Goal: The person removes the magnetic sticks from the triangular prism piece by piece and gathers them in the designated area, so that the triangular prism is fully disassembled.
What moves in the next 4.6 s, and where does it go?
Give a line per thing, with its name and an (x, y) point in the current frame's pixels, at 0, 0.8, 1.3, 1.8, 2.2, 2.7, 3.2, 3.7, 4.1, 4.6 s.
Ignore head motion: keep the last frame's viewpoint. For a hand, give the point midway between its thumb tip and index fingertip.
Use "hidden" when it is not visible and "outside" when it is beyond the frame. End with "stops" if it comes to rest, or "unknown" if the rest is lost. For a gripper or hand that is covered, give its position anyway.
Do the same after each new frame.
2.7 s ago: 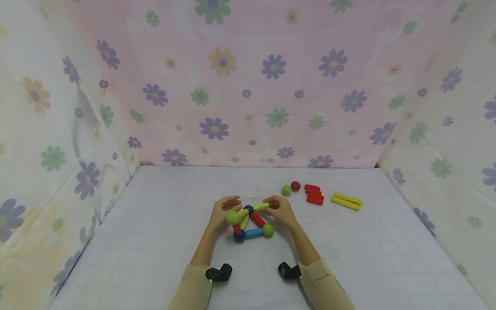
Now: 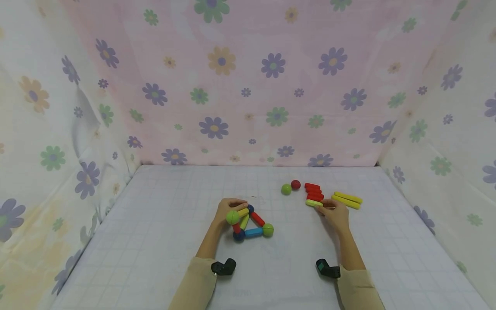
green magnetic ball: (233, 218) (232, 217) (232, 217) (232, 217) (232, 216) (233, 212) (235, 209) (236, 208) stops
left hand: (252, 204) (249, 204) (241, 204) (236, 205) (239, 216) (237, 211) (239, 209) (242, 214) stops
right hand: (325, 204) (317, 204) (285, 209) (261, 212) (246, 215) (242, 213) (239, 210) (237, 209) (237, 209) (241, 207)

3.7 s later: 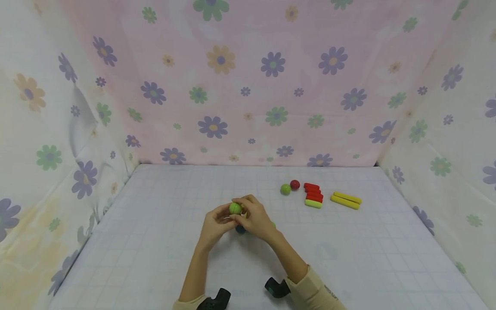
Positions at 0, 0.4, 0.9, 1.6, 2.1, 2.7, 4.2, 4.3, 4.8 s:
magnetic stick-and-ball triangle structure: (243, 228) (243, 228) (245, 227) (253, 223) stops
green magnetic ball: (235, 208) (235, 209) (238, 206) (247, 202) (270, 197) (279, 201) stops
right hand: (236, 210) (236, 209) (240, 207) (252, 200) (274, 196) (283, 199) (286, 198) (287, 198) (283, 196)

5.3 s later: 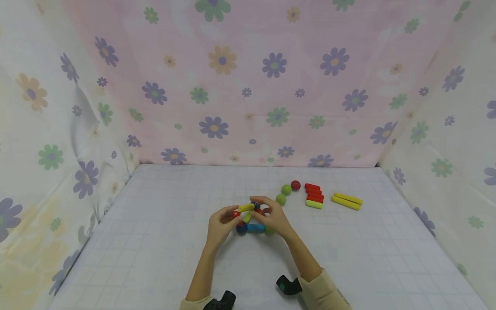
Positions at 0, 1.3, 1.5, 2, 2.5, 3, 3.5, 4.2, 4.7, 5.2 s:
magnetic stick-and-ball triangle structure: (253, 222) (256, 219) (257, 219) (255, 218) (245, 215) (241, 215) (238, 213) stops
long yellow magnetic stick: (246, 208) (260, 203) (262, 202) (265, 200) (266, 202) (265, 205) (265, 210) (266, 208) (268, 210) (269, 213)
short red magnetic stick: (238, 218) (241, 218) (241, 217) (236, 215) (228, 203) (223, 200) (222, 195) (223, 190) (226, 190) (228, 190)
left hand: (245, 213) (248, 223) (249, 224) (245, 222) (233, 217) (242, 216) (241, 216) stops
right hand: (256, 207) (264, 204) (268, 202) (273, 199) (273, 202) (274, 206) (274, 212) (276, 209) (279, 211) (281, 213)

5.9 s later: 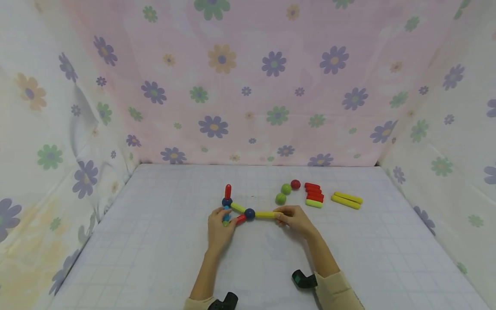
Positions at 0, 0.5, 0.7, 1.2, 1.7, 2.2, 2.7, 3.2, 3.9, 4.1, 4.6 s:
long yellow magnetic stick: (267, 215) (265, 216) (265, 216) (265, 217) (265, 218) (266, 218) (287, 214) (321, 213) (345, 214) (347, 213) (348, 210)
left hand: (239, 215) (254, 212) (256, 213) (255, 214) (255, 215) (253, 215) (251, 213) (231, 211) (225, 221) stops
right hand: (279, 215) (276, 216) (276, 216) (275, 216) (276, 217) (277, 217) (300, 214) (334, 214) (357, 216) (359, 216) (363, 214)

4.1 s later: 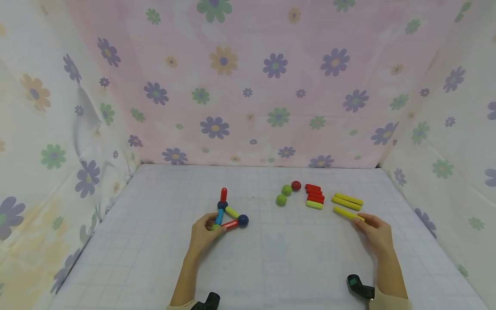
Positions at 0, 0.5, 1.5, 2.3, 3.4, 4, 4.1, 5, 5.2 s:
magnetic stick-and-ball triangle structure: (228, 218) (228, 218) (230, 219) (240, 222) (253, 229) stops
short red magnetic stick: (224, 195) (224, 195) (227, 195) (239, 197) (253, 204) (255, 205) (256, 207) (259, 211) (261, 209)
left hand: (226, 221) (226, 221) (227, 222) (239, 224) (251, 231) (250, 218) (252, 215) stops
right hand: (359, 218) (364, 216) (366, 213) (319, 198) (258, 200) (259, 204) (261, 206) (264, 210) (266, 209)

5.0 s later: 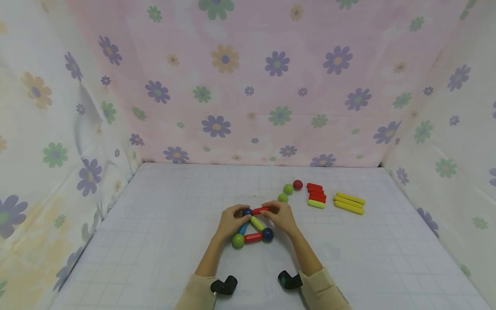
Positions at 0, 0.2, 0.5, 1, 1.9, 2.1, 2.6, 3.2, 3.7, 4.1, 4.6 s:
short red magnetic stick: (260, 210) (262, 208) (267, 206) (291, 206) (316, 209) stops
right hand: (266, 209) (268, 208) (272, 206) (299, 207) (326, 209) (326, 210) (326, 208) (328, 207) (299, 210) (277, 210) (259, 216)

